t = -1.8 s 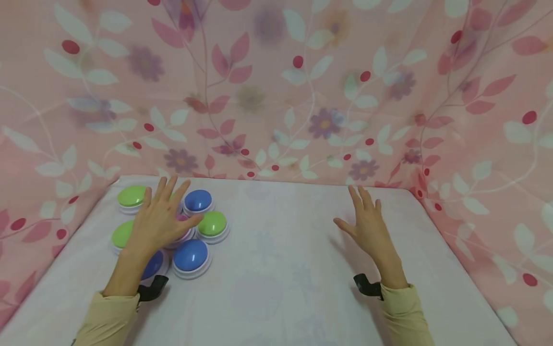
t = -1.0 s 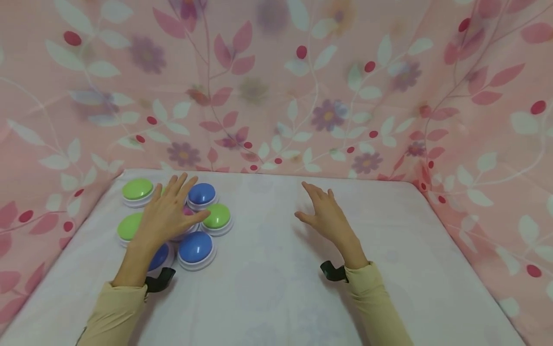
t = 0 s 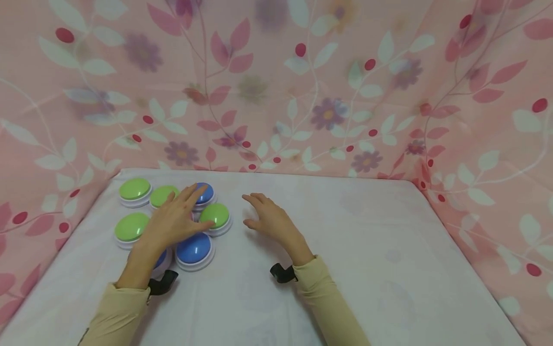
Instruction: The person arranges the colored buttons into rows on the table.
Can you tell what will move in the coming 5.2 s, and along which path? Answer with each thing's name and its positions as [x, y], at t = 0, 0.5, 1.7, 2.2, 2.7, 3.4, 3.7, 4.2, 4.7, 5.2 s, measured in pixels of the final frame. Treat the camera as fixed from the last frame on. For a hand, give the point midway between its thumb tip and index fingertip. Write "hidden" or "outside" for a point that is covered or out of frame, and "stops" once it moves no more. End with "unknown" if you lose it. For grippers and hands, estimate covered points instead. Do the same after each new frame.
green push button: [215, 218] [215, 218] [216, 218] [216, 219] [217, 217] [236, 206] [244, 203] stops
left hand: [206, 207] [212, 216] [213, 218] [214, 218] [215, 216] [234, 204] [240, 202] stops
right hand: [242, 210] [224, 216] [219, 218] [220, 217] [221, 216] [239, 206] [246, 203] stops

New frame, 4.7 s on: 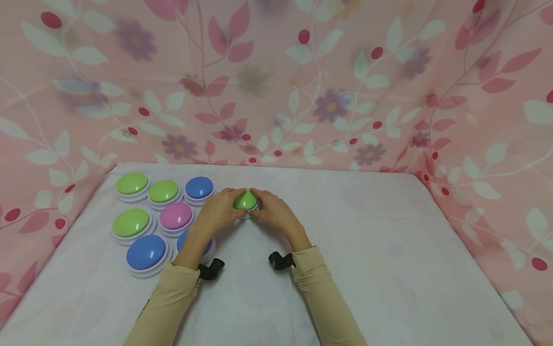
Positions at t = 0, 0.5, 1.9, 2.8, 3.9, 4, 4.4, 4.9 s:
left hand: [243, 201] [242, 200] [197, 199] [176, 214] [176, 217] [176, 217] [177, 215] [179, 211]
right hand: [248, 202] [248, 202] [205, 204] [180, 216] [180, 216] [180, 216] [181, 215] [183, 212]

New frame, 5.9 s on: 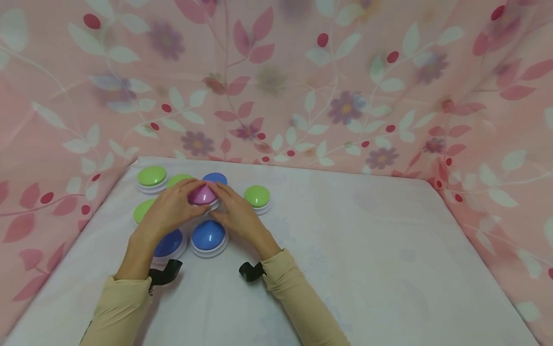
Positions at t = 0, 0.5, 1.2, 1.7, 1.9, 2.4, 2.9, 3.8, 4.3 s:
pink push button: [203, 196] [218, 192] [246, 189] [271, 186] [281, 189] [297, 194] [300, 199] stops
left hand: [203, 196] [217, 191] [245, 189] [271, 187] [281, 190] [295, 197] [299, 202] [296, 204] [293, 204]
right hand: [206, 199] [222, 194] [249, 192] [274, 189] [284, 191] [299, 196] stops

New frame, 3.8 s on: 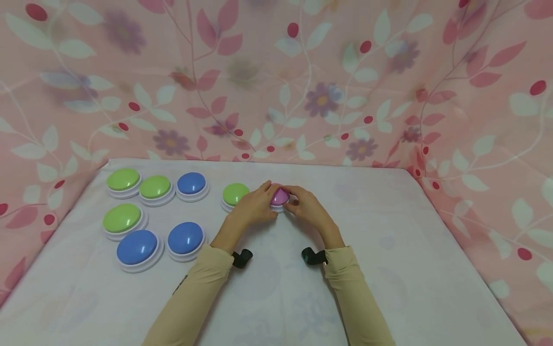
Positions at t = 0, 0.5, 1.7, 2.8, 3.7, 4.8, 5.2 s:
blue push button: [187, 240] [187, 240] [187, 240] [187, 240] [188, 240] [193, 232] [209, 209]
left hand: [276, 201] [273, 201] [237, 202] [198, 222] [190, 241] [196, 231] [211, 209]
right hand: [280, 197] [280, 196] [254, 195] [206, 224] [195, 245] [200, 238] [212, 216]

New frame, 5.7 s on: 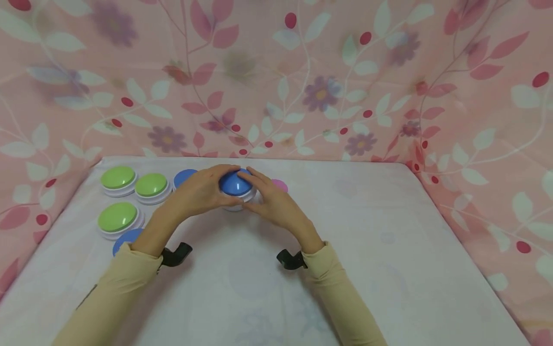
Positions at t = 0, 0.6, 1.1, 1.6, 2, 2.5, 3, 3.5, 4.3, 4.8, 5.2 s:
blue push button: [237, 185] [282, 172] [307, 175] [318, 185] [317, 193] [317, 194] [315, 193] stops
left hand: [237, 187] [281, 171] [306, 174] [316, 186] [314, 196] [314, 197] [311, 195] [304, 192] [289, 190] [256, 181] [218, 173]
right hand: [239, 191] [285, 177] [308, 177] [317, 185] [316, 193] [314, 193] [313, 193] [312, 192] [300, 179] [272, 176] [228, 179]

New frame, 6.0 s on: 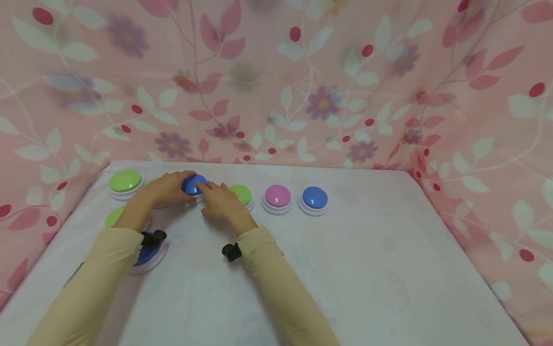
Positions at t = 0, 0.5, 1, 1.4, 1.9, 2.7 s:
blue push button: [194, 186] [195, 186] [195, 185] [193, 179] [200, 167] [248, 159]
left hand: [192, 187] [193, 187] [192, 185] [191, 180] [197, 167] [243, 157]
right hand: [196, 197] [196, 198] [197, 197] [197, 190] [202, 174] [250, 162]

